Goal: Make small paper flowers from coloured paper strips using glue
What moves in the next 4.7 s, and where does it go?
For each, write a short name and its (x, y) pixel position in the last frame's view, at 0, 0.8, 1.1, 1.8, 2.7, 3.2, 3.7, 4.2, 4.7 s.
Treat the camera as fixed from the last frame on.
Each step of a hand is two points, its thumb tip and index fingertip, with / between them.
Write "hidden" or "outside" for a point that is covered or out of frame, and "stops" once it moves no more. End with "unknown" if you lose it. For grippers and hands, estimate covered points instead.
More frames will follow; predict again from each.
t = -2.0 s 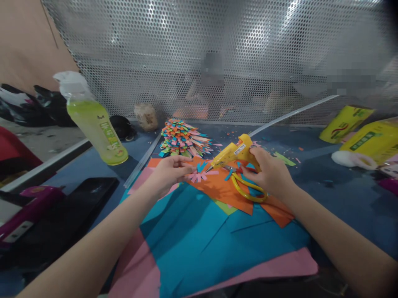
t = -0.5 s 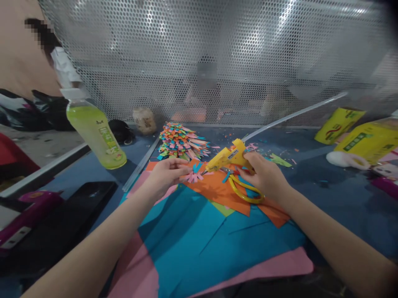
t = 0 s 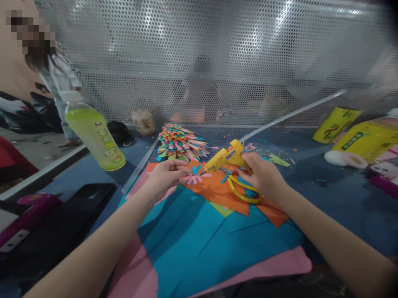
yellow hot glue gun: (229, 156) (229, 157) (230, 157) (282, 153) (273, 167) (265, 180) stops
pink and blue paper flower: (194, 176) (194, 175) (194, 174) (195, 179) (197, 180) (195, 169) (199, 176) (201, 176) (205, 180)
left hand: (193, 171)/(187, 166) (193, 170)/(187, 166) (193, 169)/(188, 164) (195, 173)/(189, 167) (197, 174)/(193, 167) (191, 164)/(188, 158) (197, 169)/(194, 164) (199, 170)/(194, 165) (204, 174)/(200, 168)
right hand: (238, 167)/(240, 164) (238, 167)/(239, 163) (239, 166)/(240, 161) (268, 161)/(292, 155) (253, 169)/(268, 171) (214, 170)/(211, 177) (217, 176)/(215, 183) (214, 180)/(215, 185) (210, 182)/(213, 186)

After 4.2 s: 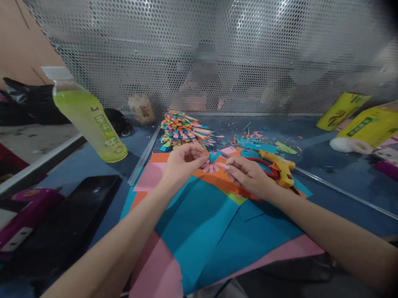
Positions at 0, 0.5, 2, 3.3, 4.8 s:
pink and blue paper flower: (213, 164) (218, 168) (223, 171) (221, 161) (229, 173)
left hand: (211, 157)/(205, 153) (218, 161)/(212, 156) (221, 164)/(217, 157) (216, 159)/(211, 137) (226, 205)/(249, 218)
right hand: (227, 168)/(229, 173) (224, 170)/(225, 174) (226, 172)/(234, 179) (231, 166)/(226, 167) (238, 157)/(234, 165)

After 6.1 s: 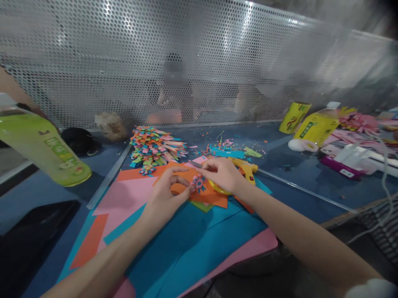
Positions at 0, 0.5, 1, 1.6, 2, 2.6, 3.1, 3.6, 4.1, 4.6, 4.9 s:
pink and blue paper flower: (198, 183) (198, 180) (194, 179) (196, 187) (195, 183) (193, 179) (194, 179) (189, 172) (189, 172) (195, 181) (195, 181)
left hand: (194, 186)/(187, 172) (192, 183)/(184, 170) (187, 183)/(182, 168) (189, 190)/(192, 173) (190, 187)/(188, 171) (187, 182)/(183, 168) (188, 182)/(183, 167) (185, 177)/(179, 166) (184, 176)/(179, 166) (189, 183)/(186, 170) (188, 183)/(186, 170)
right hand: (198, 171)/(203, 178) (198, 168)/(202, 169) (198, 176)/(194, 177) (203, 181)/(200, 183) (204, 173)/(204, 175) (202, 176)/(199, 179) (204, 170)/(204, 175) (211, 147)/(221, 161) (203, 168)/(201, 169) (202, 178)/(202, 180) (204, 179)/(202, 180)

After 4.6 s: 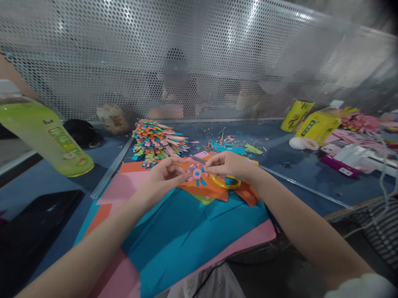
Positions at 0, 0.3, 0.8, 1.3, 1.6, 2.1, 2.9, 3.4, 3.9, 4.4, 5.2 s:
pink and blue paper flower: (197, 174) (197, 173) (197, 172) (194, 173) (193, 170) (182, 160) stops
left hand: (192, 175)/(189, 163) (191, 175)/(188, 163) (191, 172)/(188, 162) (192, 174)/(194, 164) (190, 171)/(189, 163) (180, 163)/(175, 159) stops
right hand: (204, 171)/(204, 174) (206, 172)/(204, 174) (204, 172)/(204, 173) (203, 176)/(201, 174) (203, 179)/(199, 178) (203, 166)/(208, 174) (205, 178)/(198, 169) (204, 175)/(201, 174) (208, 173)/(209, 172) (203, 178)/(211, 170) (202, 179)/(199, 174)

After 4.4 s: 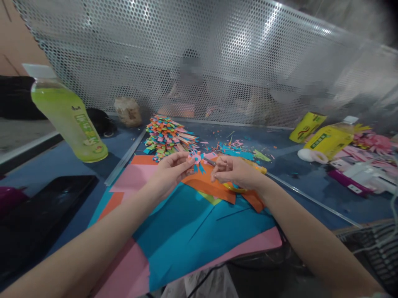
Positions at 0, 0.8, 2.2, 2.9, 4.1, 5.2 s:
right hand: (214, 177)/(223, 170) (215, 178)/(211, 173) (326, 226)/(342, 231) (252, 191)/(252, 194) (284, 206)/(287, 203) (304, 218)/(307, 217)

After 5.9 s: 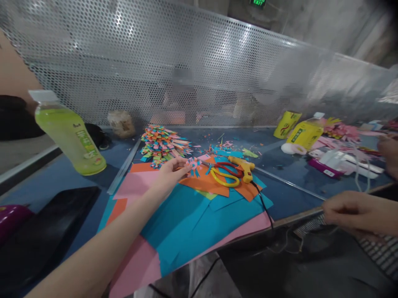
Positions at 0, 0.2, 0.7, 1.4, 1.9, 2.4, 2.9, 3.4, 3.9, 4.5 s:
pink and blue paper flower: (193, 166) (193, 166) (188, 160) (198, 165) (200, 167) (201, 169) (198, 166) (206, 172) stops
left hand: (195, 166)/(190, 163) (194, 166)/(190, 163) (190, 160)/(183, 157) (195, 167)/(189, 162) (199, 170)/(194, 163) (200, 174)/(195, 164) (195, 170)/(194, 165) (192, 181)/(206, 177) (192, 182)/(206, 178) (195, 180)/(207, 179)
right hand: (311, 217)/(328, 230) (280, 193)/(275, 193) (215, 164)/(221, 167) (208, 171)/(205, 173) (207, 171)/(206, 176) (207, 172)/(207, 174) (208, 171)/(205, 169) (208, 167)/(210, 180) (208, 168)/(212, 178) (207, 172)/(211, 179)

